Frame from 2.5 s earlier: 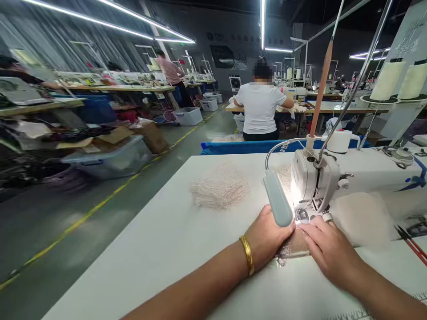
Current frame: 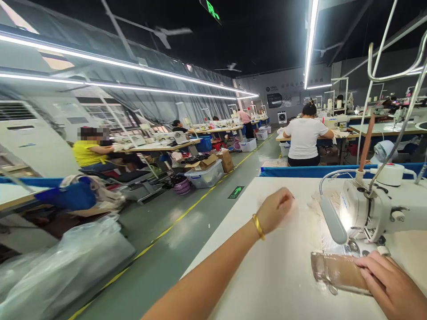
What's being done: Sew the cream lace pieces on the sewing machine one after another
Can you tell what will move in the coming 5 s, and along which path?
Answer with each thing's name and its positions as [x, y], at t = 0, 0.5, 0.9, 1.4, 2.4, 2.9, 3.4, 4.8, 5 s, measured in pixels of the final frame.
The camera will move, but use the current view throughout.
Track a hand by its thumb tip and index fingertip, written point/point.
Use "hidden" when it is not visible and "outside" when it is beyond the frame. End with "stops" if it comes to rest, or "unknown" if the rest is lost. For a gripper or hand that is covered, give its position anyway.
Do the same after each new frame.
cream lace piece: [291, 216] [353, 309] [350, 311] [361, 312] [358, 301] [359, 306] [331, 283] [341, 281] [342, 280]
left hand: [290, 206]/[291, 210] [332, 279]/[332, 281] [337, 283]/[335, 286] [361, 283]/[357, 292] [357, 267]/[346, 279] [357, 277]/[347, 294] [346, 266]/[336, 258] [345, 263]/[342, 266] [344, 263]/[343, 265]

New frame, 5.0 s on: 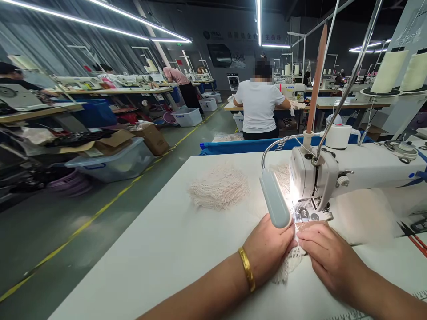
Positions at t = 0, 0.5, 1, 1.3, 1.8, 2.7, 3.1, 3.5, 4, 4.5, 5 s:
cream lace piece: [291, 256] [289, 245] [291, 243] [293, 240] [293, 239] [297, 230] [297, 228] [297, 225] [296, 224] [295, 222] [261, 199]
left hand: [294, 238]/[294, 239] [296, 233]/[296, 222] [295, 233]/[296, 224] [295, 234]/[296, 226] [293, 232]/[292, 229] [290, 234]/[293, 247] [292, 233]/[297, 243] [294, 227]/[296, 236] [291, 226]/[295, 234] [291, 224]/[293, 233] [292, 221]/[294, 228]
right hand: [317, 250]/[295, 245] [316, 246]/[302, 248] [314, 245]/[305, 253] [314, 245]/[304, 252] [314, 245]/[303, 251] [315, 245]/[307, 258] [314, 242]/[306, 253] [313, 238]/[306, 248] [311, 234]/[307, 244] [310, 233]/[305, 241] [314, 227]/[306, 213]

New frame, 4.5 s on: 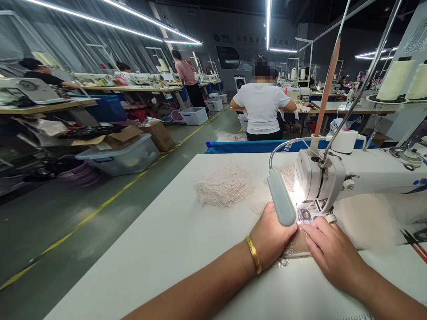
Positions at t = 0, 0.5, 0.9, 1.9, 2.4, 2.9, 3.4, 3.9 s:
cream lace piece: [298, 223] [265, 199] [263, 199] hidden hidden hidden hidden hidden
cream lace piece: hidden hidden hidden [226, 192] [245, 225] [304, 266] [301, 266] [304, 280]
left hand: [293, 225]/[295, 234] [295, 222]/[296, 229] [291, 214]/[292, 217] [218, 184]/[219, 185] [245, 208]/[248, 213] [299, 251]/[303, 255] [309, 258]/[299, 254] [310, 251]/[300, 253]
right hand: [313, 235]/[307, 243] [317, 229]/[309, 215] [316, 235]/[305, 225] unknown

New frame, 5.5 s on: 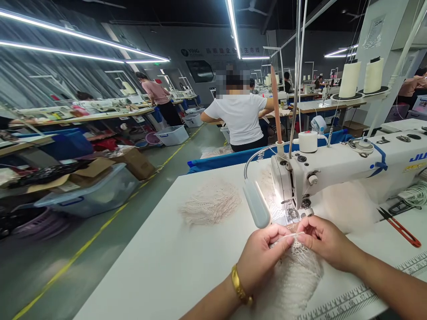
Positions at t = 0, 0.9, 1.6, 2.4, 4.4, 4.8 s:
cream lace piece: [297, 274] [271, 266] [274, 252] [281, 253] [289, 234] [289, 232]
right hand: [295, 237]/[299, 239] [292, 251]/[301, 262] [311, 245]/[299, 255] [310, 246]/[291, 253] [308, 240]/[297, 247] [304, 236]/[296, 243]

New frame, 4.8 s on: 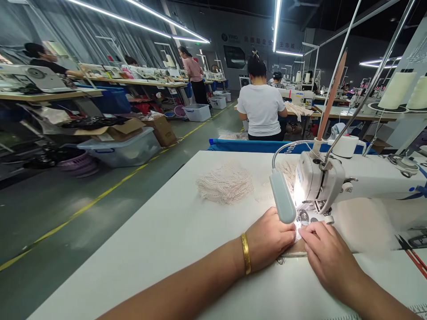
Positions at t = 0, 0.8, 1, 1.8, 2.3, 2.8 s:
cream lace piece: [298, 233] [297, 227] [298, 227] [296, 223] [295, 223] [265, 199]
left hand: [295, 237]/[294, 246] [293, 231]/[294, 240] [294, 233]/[297, 242] [292, 229]/[297, 236] [291, 232]/[297, 240] [294, 223]/[294, 231]
right hand: [312, 242]/[302, 246] [313, 241]/[300, 244] [313, 241]/[301, 245] [312, 238]/[303, 239] [311, 237]/[304, 241] [314, 232]/[303, 223]

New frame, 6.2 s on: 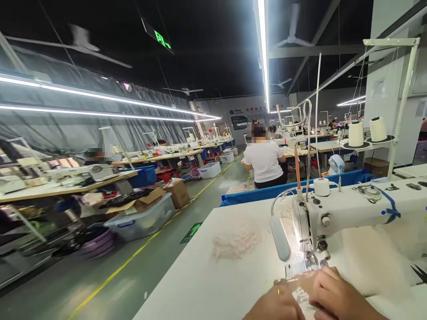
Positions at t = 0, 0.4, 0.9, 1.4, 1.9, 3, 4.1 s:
cream lace piece: [306, 304] outside outside [304, 301] outside outside [297, 317]
right hand: [313, 307]/[315, 309] [321, 305]/[320, 311] [322, 303]/[326, 317] [322, 305]/[326, 319] [315, 298]/[320, 298] [317, 285]/[324, 293] [331, 292]/[319, 301]

